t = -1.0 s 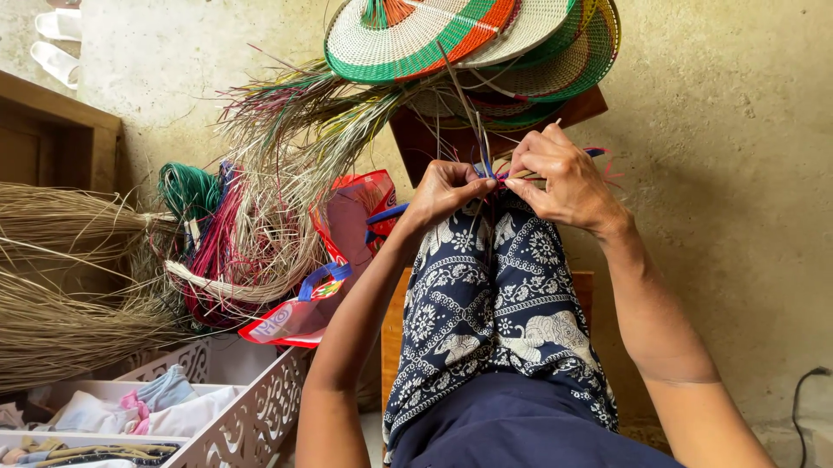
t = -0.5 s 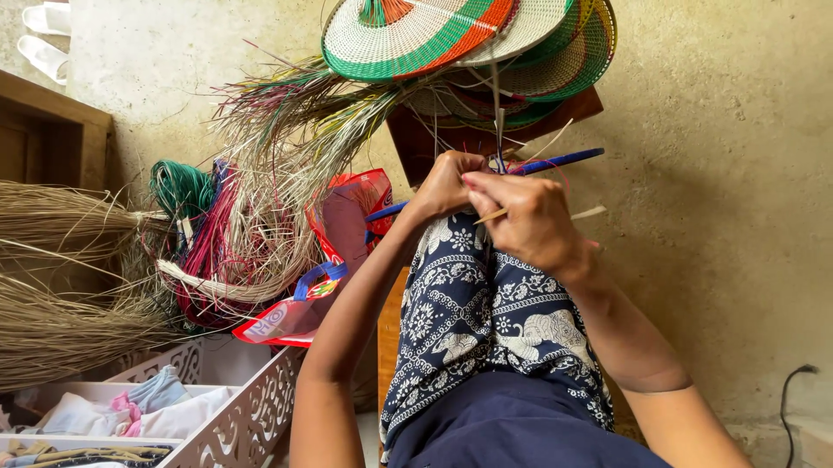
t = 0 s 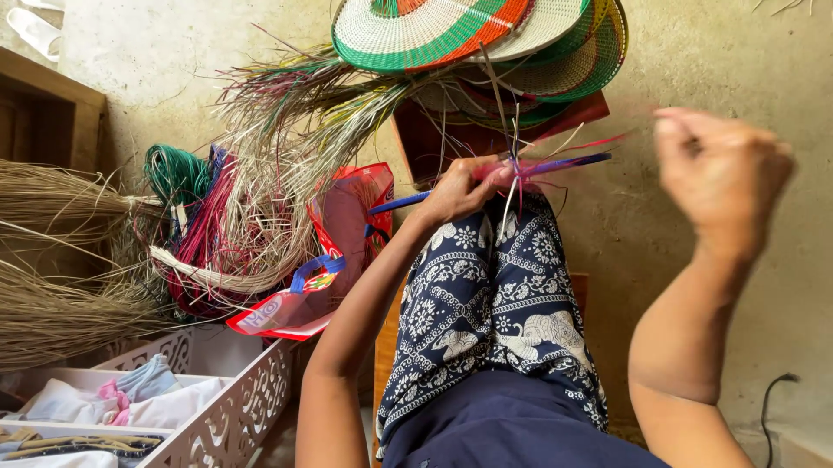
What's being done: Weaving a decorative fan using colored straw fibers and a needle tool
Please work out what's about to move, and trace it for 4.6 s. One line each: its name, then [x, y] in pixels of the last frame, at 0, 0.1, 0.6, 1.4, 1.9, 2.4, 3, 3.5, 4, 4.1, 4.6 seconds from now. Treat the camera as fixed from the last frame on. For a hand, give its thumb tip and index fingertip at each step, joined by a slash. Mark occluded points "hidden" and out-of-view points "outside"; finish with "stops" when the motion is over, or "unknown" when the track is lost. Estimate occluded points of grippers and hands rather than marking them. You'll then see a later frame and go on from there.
blue fan handle with woven straw fibers: [510, 173] [513, 172] [508, 173] [515, 178] [512, 178] [499, 183] [502, 184] [503, 185] [505, 183] [504, 183] [460, 187]
pink straw strand: [592, 144] [492, 228] [476, 247] [478, 248] [479, 241] [495, 235] [489, 240] [488, 233] [493, 235] [489, 235] [544, 133]
left hand: [505, 171]/[505, 186] [508, 171]/[503, 190] [510, 178]/[504, 192] [511, 180]/[508, 195] [511, 177]/[506, 193] [510, 194]/[498, 171] [501, 180]/[497, 182] [519, 194]/[516, 175] [513, 184]/[505, 180] [507, 187]/[500, 183] [533, 179]/[541, 195]
right hand: [678, 109]/[671, 111] [712, 113]/[710, 96] [514, 171]/[517, 163] [521, 160]/[529, 166] [517, 185]/[518, 179] [521, 183]/[516, 178] [527, 185]/[519, 181] [530, 185]/[520, 181] [531, 184]/[523, 180] [532, 183]/[523, 179] [540, 172]/[531, 188]

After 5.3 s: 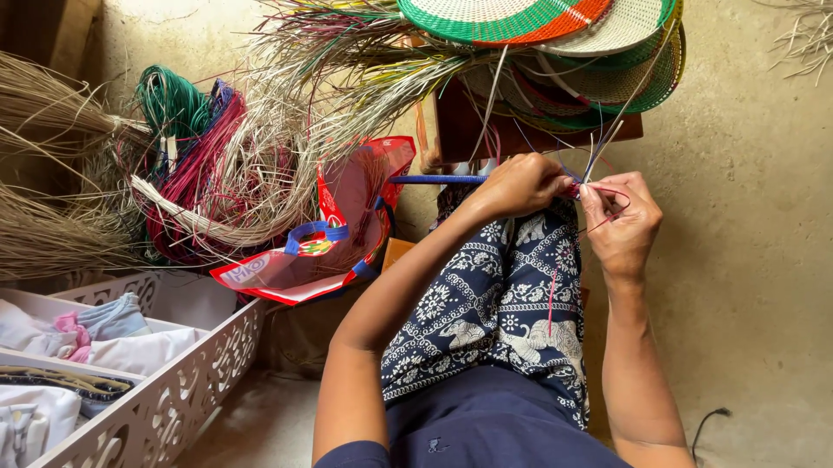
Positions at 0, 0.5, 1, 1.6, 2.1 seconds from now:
pink straw strand: [620, 198] [620, 219] [621, 202] [605, 202] [642, 188]
right hand: [582, 184]/[585, 189] [584, 187]/[588, 189] [584, 190]/[585, 190] [626, 211]/[626, 213] [711, 154]/[717, 143]

